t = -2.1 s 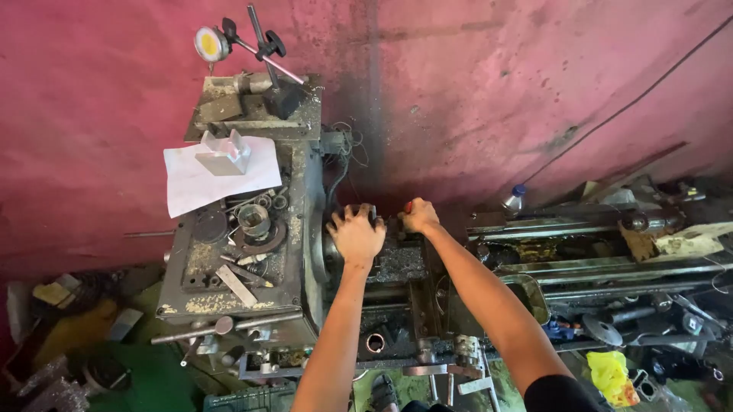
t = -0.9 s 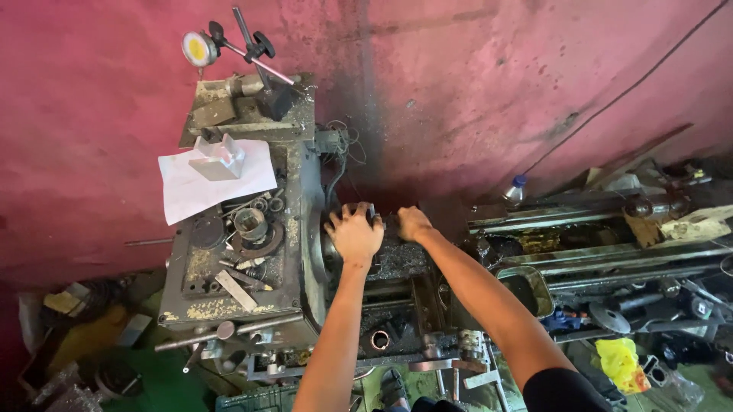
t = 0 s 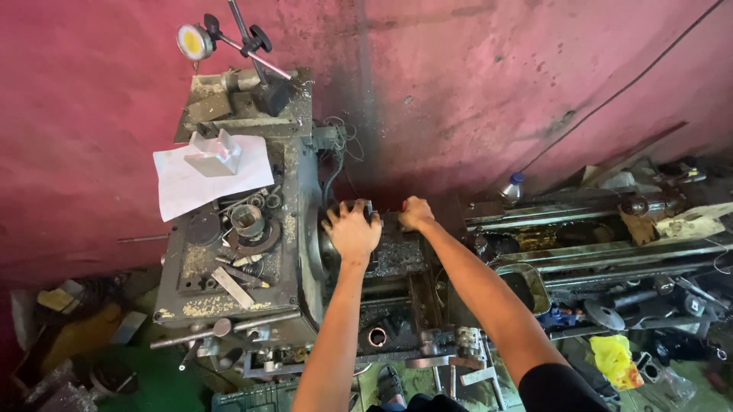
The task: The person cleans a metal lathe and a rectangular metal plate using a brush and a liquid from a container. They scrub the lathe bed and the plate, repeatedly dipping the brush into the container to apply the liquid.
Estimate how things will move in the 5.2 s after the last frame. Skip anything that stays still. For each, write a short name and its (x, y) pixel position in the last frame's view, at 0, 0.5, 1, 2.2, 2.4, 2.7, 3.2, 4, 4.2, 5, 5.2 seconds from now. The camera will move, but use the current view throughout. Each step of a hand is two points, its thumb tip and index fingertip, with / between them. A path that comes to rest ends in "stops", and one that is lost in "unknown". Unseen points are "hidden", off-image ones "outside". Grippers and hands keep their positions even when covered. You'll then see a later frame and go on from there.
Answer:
red-handled paintbrush: (404, 212) (406, 208) (408, 207) (392, 210) (388, 209) (390, 208) (399, 210) (395, 213) stops
right hand: (398, 210)/(403, 216) (403, 202)/(412, 204) (405, 200)/(414, 200) (387, 210)/(392, 209) (388, 211)/(392, 209) (385, 206)/(392, 207) (393, 210)/(399, 210) (389, 212)/(396, 213) (383, 215)/(390, 216) (378, 213)/(384, 216) (387, 209)/(395, 213)

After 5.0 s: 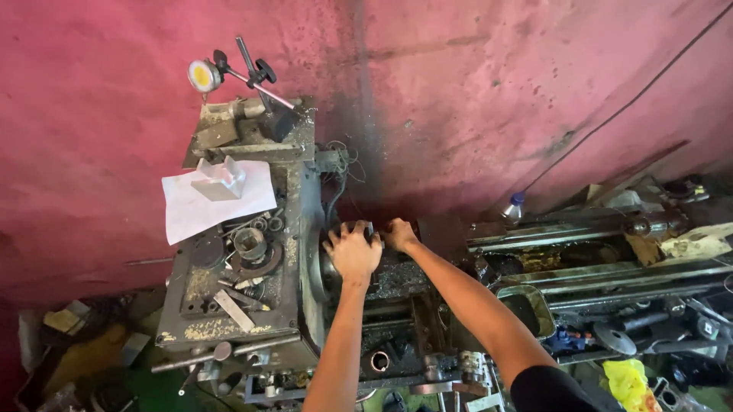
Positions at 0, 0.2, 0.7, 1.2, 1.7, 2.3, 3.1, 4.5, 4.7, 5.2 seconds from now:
red-handled paintbrush: (387, 235) (391, 236) (391, 236) (404, 223) (401, 227) (404, 230) (399, 235) (401, 227) stops
right hand: (379, 234)/(385, 237) (388, 230)/(396, 234) (386, 230)/(395, 233) (401, 224)/(409, 222) (396, 226)/(404, 225) (399, 229)/(404, 233) (395, 233)/(402, 237) (394, 224)/(404, 223) (401, 222)/(410, 221) (403, 220)/(412, 221)

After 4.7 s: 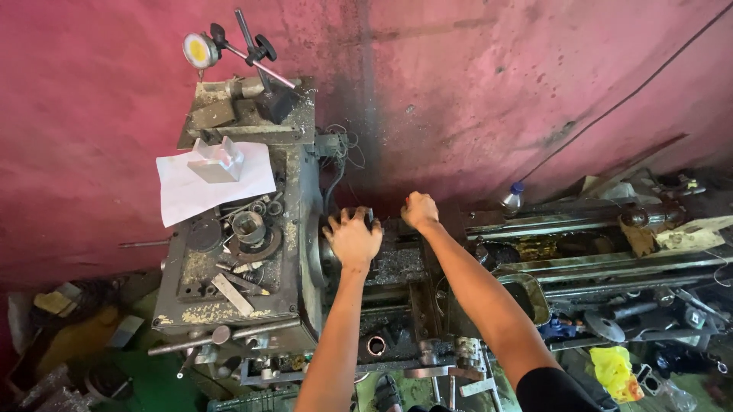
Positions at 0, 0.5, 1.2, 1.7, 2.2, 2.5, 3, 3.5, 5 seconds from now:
red-handled paintbrush: (405, 211) (407, 211) (401, 215) (405, 214) (404, 218) (411, 195) (423, 218) (426, 234) (438, 207)
right hand: (402, 207)/(410, 207) (404, 206)/(412, 206) (395, 213)/(402, 211) (401, 205)/(408, 208) (401, 208)/(408, 212) (411, 195)/(420, 192) (419, 223)/(421, 221) (424, 248)/(434, 240) (428, 203)/(436, 204)

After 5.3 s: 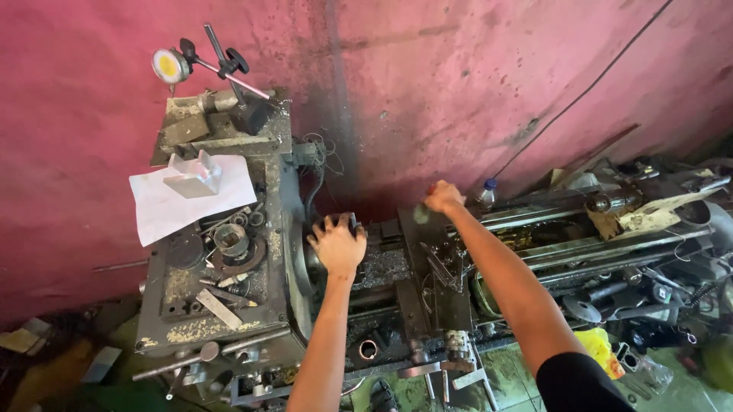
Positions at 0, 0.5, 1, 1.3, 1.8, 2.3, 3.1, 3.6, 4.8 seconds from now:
red-handled paintbrush: (426, 204) (408, 204) (436, 204) (415, 204) (440, 205) (465, 201) (441, 205) (447, 201) (445, 199)
left hand: (358, 230)/(349, 220) (358, 231)/(349, 221) (384, 238)/(355, 217) (464, 262)/(445, 260) (484, 258)/(455, 246) (482, 252)/(460, 246) (479, 247)/(457, 244) (476, 247)/(456, 245) (482, 247)/(467, 251)
right hand: (424, 197)/(431, 196) (402, 203)/(410, 202) (431, 200)/(441, 201) (413, 198)/(420, 201) (433, 205)/(439, 205) (460, 197)/(465, 199) (435, 204)/(443, 208) (444, 199)/(449, 199) (441, 196)/(445, 192)

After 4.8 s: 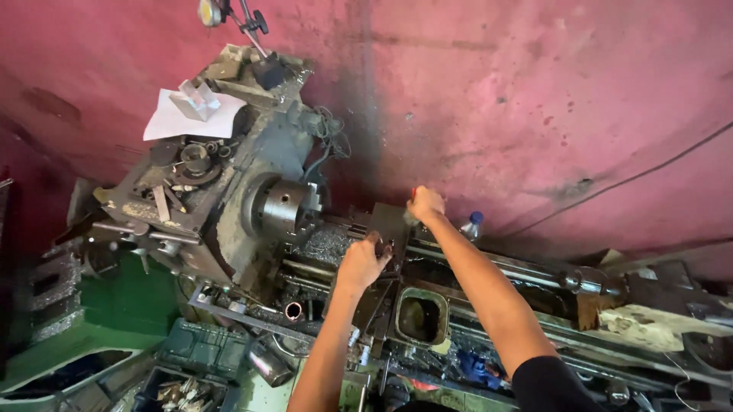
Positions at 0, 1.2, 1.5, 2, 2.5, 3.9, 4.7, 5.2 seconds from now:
red-handled paintbrush: (412, 206) (403, 200) (396, 199) (408, 195) (415, 214) (382, 220) (388, 225) (415, 234)
right hand: (408, 201)/(417, 200) (398, 194)/(407, 192) (392, 198)/(398, 197) (406, 196)/(420, 191) (410, 210)/(416, 216) (372, 226)/(379, 223) (379, 232)/(385, 232) (404, 236)/(416, 232)

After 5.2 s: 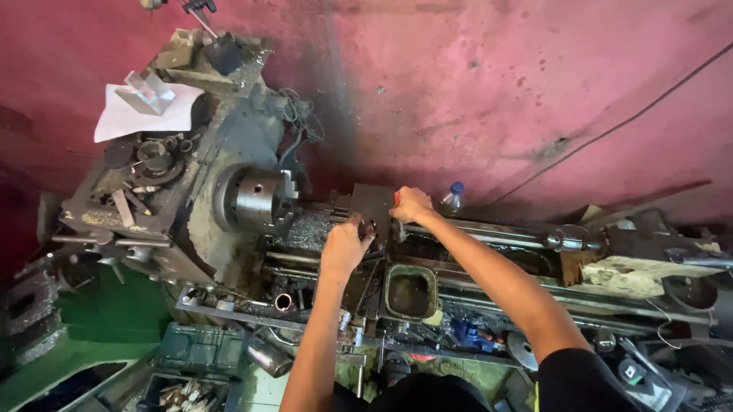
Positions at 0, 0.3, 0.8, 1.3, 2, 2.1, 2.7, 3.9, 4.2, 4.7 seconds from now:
red-handled paintbrush: (397, 212) (385, 212) (397, 213) (412, 244) (412, 249) (410, 252) (397, 224) (395, 227) (394, 229) (411, 229)
right hand: (386, 215)/(398, 210) (373, 215)/(377, 214) (388, 215)/(389, 212) (404, 246)/(404, 241) (398, 251)/(400, 246) (394, 258)/(397, 253) (382, 230)/(387, 227) (386, 228)/(388, 224) (384, 230)/(384, 227) (400, 231)/(404, 228)

